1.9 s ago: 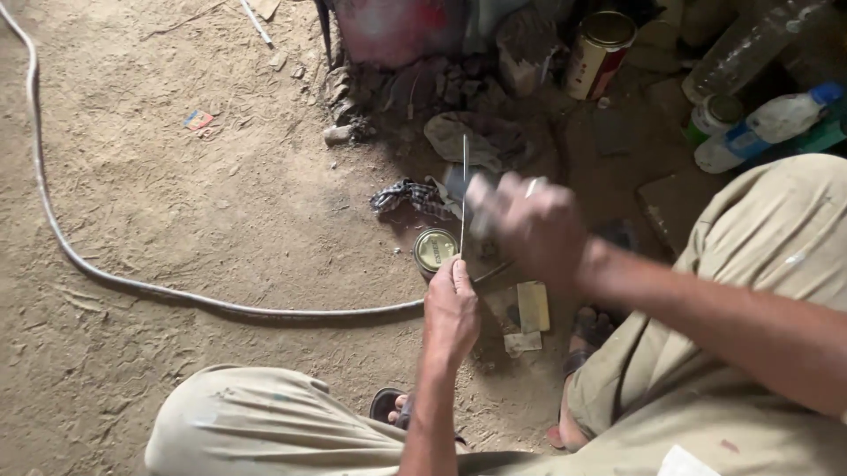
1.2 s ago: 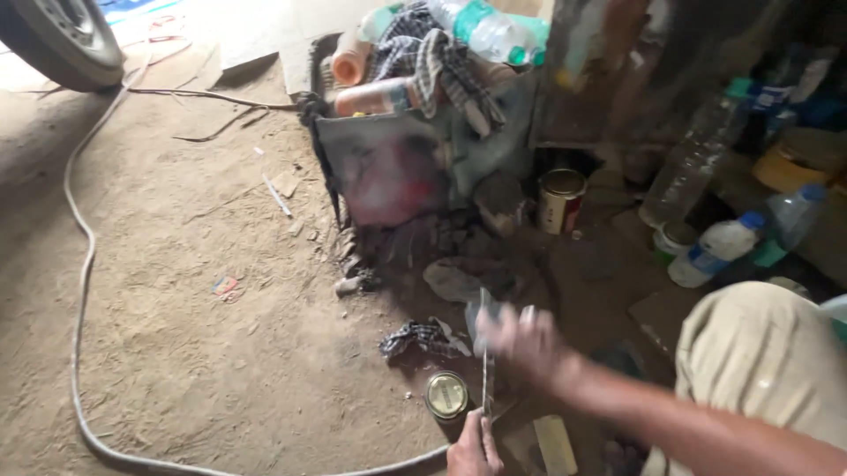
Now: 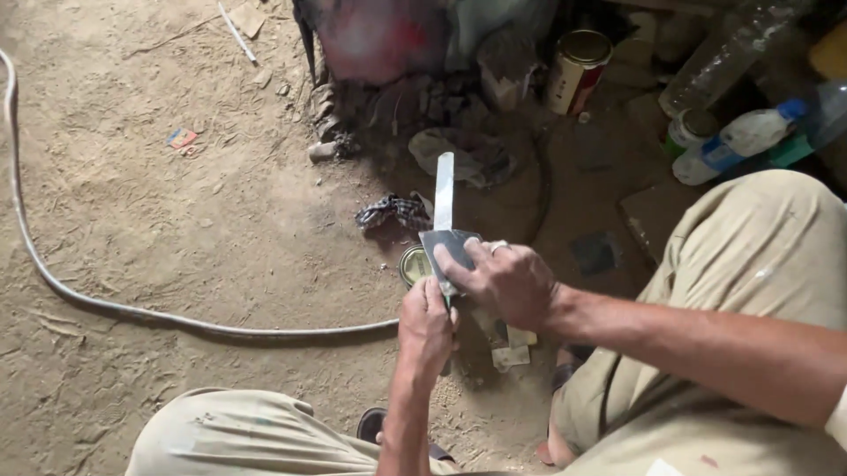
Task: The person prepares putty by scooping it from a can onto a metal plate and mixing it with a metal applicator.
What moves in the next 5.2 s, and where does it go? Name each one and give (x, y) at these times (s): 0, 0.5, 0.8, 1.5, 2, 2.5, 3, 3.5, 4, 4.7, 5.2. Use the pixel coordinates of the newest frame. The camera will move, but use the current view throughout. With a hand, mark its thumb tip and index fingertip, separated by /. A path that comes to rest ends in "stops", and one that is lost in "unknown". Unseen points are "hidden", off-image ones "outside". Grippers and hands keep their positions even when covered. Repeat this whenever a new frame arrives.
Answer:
long narrow metal strip: (443, 221) (462, 259) (467, 254) (472, 251) (479, 251) (492, 272) (445, 273) (419, 292) (419, 295) (420, 295) (432, 299)
square metal plate: (450, 257) (483, 179) (490, 165) (533, 113) (537, 145) (491, 180) (510, 183) (451, 257) (435, 261) (429, 251) (432, 223)
left hand: (436, 278)/(454, 298) (443, 285)/(461, 306) (453, 287)/(458, 305) (462, 283)/(461, 303) (470, 283)/(471, 295) (503, 296)/(503, 299) (441, 286)/(452, 303) (416, 299)/(426, 319) (417, 298)/(426, 311) (419, 298)/(427, 311) (424, 311)/(431, 323)
right hand: (463, 245)/(448, 223) (473, 219)/(463, 193) (500, 192)/(479, 171) (546, 129)/(534, 120) (547, 135)/(535, 138) (483, 190)/(484, 192) (510, 184)/(509, 184) (444, 256)/(446, 267) (434, 260)/(446, 270) (429, 250)/(435, 255) (426, 218)/(432, 225)

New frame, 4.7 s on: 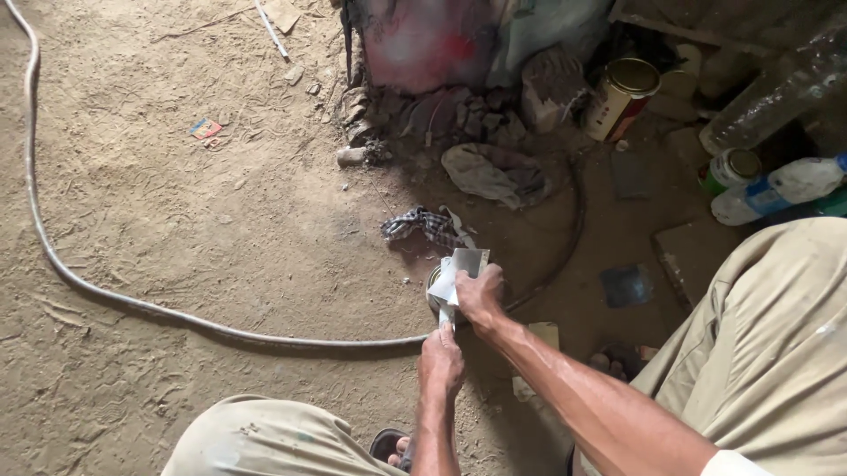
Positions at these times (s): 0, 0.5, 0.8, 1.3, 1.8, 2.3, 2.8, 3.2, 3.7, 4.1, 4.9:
long narrow metal strip: (446, 319) (457, 323) (456, 320) (458, 321) (470, 323) (419, 304) (421, 281) (420, 310) (448, 314) stops
square metal plate: (459, 274) (464, 245) (496, 262) (476, 284) (475, 246) (487, 256) (478, 279) (519, 262) (491, 273) (473, 277) (493, 269)
left hand: (446, 322)/(452, 336) (448, 336)/(453, 348) (455, 328)/(461, 345) (457, 325)/(468, 347) (463, 334)/(469, 346) (442, 296)/(446, 313) (450, 285)/(452, 293) (424, 289)/(436, 306) (450, 317)/(448, 332) stops
right hand: (460, 273)/(465, 278) (458, 239)/(463, 247) (496, 260)/(493, 264) (476, 281)/(479, 284) (474, 249)/(476, 255) (492, 249)/(488, 252) (482, 281)/(471, 277) (504, 280)/(498, 280) (487, 271)/(486, 272) (474, 273)/(481, 279) (491, 262)/(490, 265)

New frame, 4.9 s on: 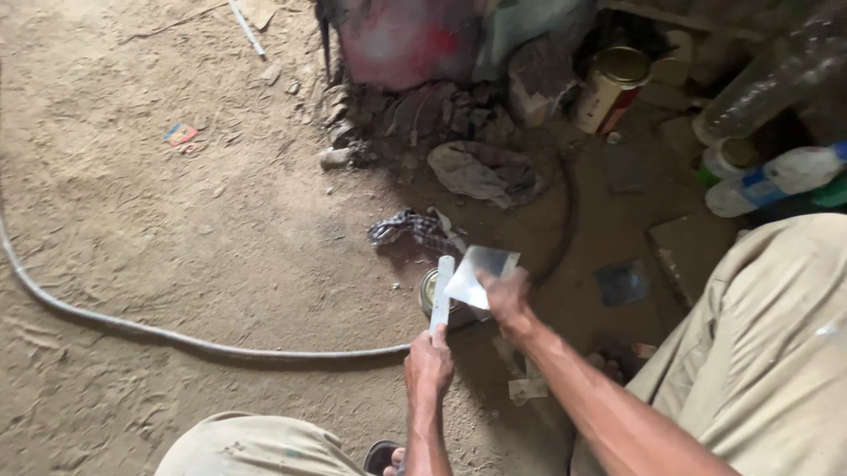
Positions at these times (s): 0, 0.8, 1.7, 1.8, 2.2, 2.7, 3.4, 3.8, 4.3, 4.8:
long narrow metal strip: (438, 321) (440, 319) (404, 308) (407, 288) hidden hidden (443, 334) stops
square metal plate: (479, 275) (452, 279) (486, 267) (477, 272) (476, 239) (474, 203) (481, 290) (474, 292) (491, 286) (495, 286)
left hand: (440, 324)/(442, 340) (445, 324)/(448, 337) (432, 299)/(435, 318) (429, 293)/(427, 305) unknown
right hand: (477, 268)/(476, 270) (451, 279)/(460, 285) (489, 260)/(486, 265) (479, 273)/(467, 269) unknown

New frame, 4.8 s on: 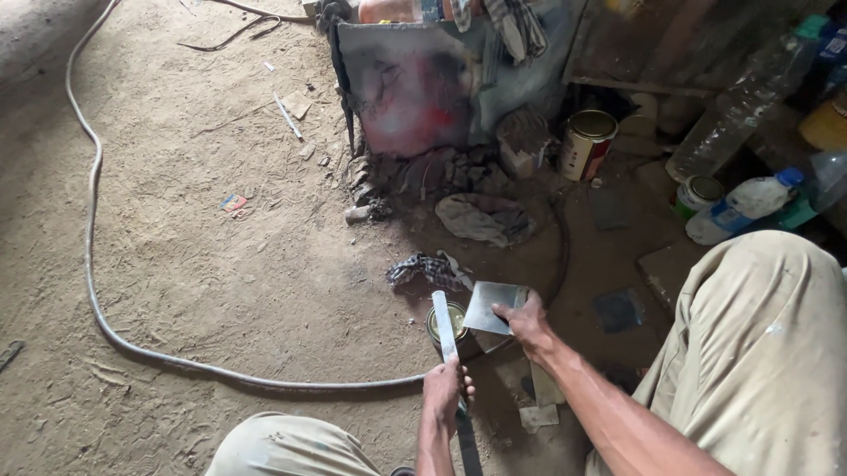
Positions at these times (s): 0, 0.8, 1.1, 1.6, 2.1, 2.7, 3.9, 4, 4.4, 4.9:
square metal plate: (494, 308) (494, 262) (497, 270) (468, 303) (466, 324) (457, 332) (449, 308) (451, 307) (479, 301) (449, 315)
right hand: (496, 304)/(518, 288) (526, 268)/(486, 278) (508, 280)/(486, 296) (492, 317)/(478, 298) (469, 321)/(488, 305) (455, 334)/(463, 336) (447, 306)/(449, 311) (445, 305)/(446, 309) (468, 301)/(468, 303) (446, 316)/(447, 319)

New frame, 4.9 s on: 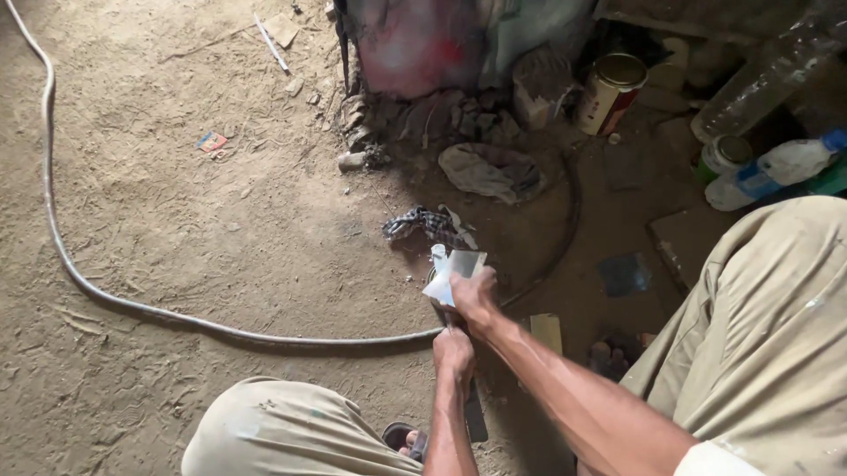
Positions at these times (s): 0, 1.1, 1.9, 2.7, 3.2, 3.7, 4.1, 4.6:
long narrow metal strip: (450, 319) (454, 321) (452, 320) (452, 325) (456, 320) (456, 320) (471, 338) (457, 290)
square metal plate: (455, 276) (479, 275) (453, 266) (464, 283) (448, 263) (507, 247) (512, 283) (479, 309)
left hand: (454, 321)/(468, 337) (457, 318)/(473, 347) (455, 322)/(467, 342) (457, 322)/(466, 341) (460, 323)/(477, 346) (459, 319)/(471, 344) (471, 331)/(479, 339) (464, 336)/(481, 345)
right hand: (453, 277)/(452, 280) (477, 266)/(470, 270) (450, 267)/(450, 269) (461, 278)/(464, 277) (448, 259)/(448, 261) (499, 241)/(503, 239) (509, 278)/(506, 280) (474, 309)/(473, 312)

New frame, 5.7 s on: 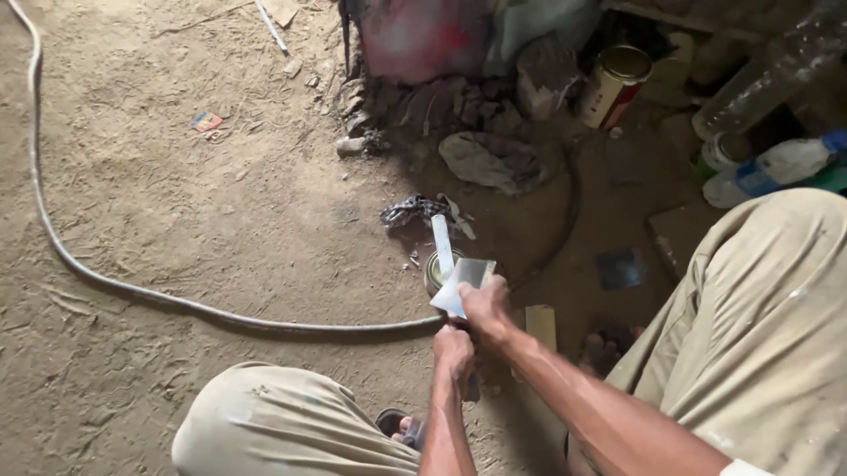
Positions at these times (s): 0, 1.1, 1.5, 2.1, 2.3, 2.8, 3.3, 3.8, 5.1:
long narrow metal strip: (449, 275) (448, 306) (444, 276) (448, 311) (445, 308) (449, 323) (456, 313) (452, 312) (427, 284)
square metal plate: (463, 286) (457, 261) (455, 290) (447, 258) (457, 268) (449, 280) (476, 200) (460, 267) (504, 214)
left hand: (456, 318)/(470, 326) (450, 312)/(465, 335) (453, 321)/(466, 334) (448, 315)/(463, 330) (451, 318)/(465, 334) (468, 320)/(464, 315) (459, 320)/(472, 338) (454, 315)/(472, 332) (432, 286)/(451, 304)
right hand: (460, 282)/(460, 283) (457, 261)/(459, 262) (456, 288)/(458, 288) (444, 264)/(441, 264) (452, 267)/(449, 265) (444, 281)/(440, 282) (470, 211)/(471, 212) (456, 267)/(453, 270) (501, 210)/(511, 215)

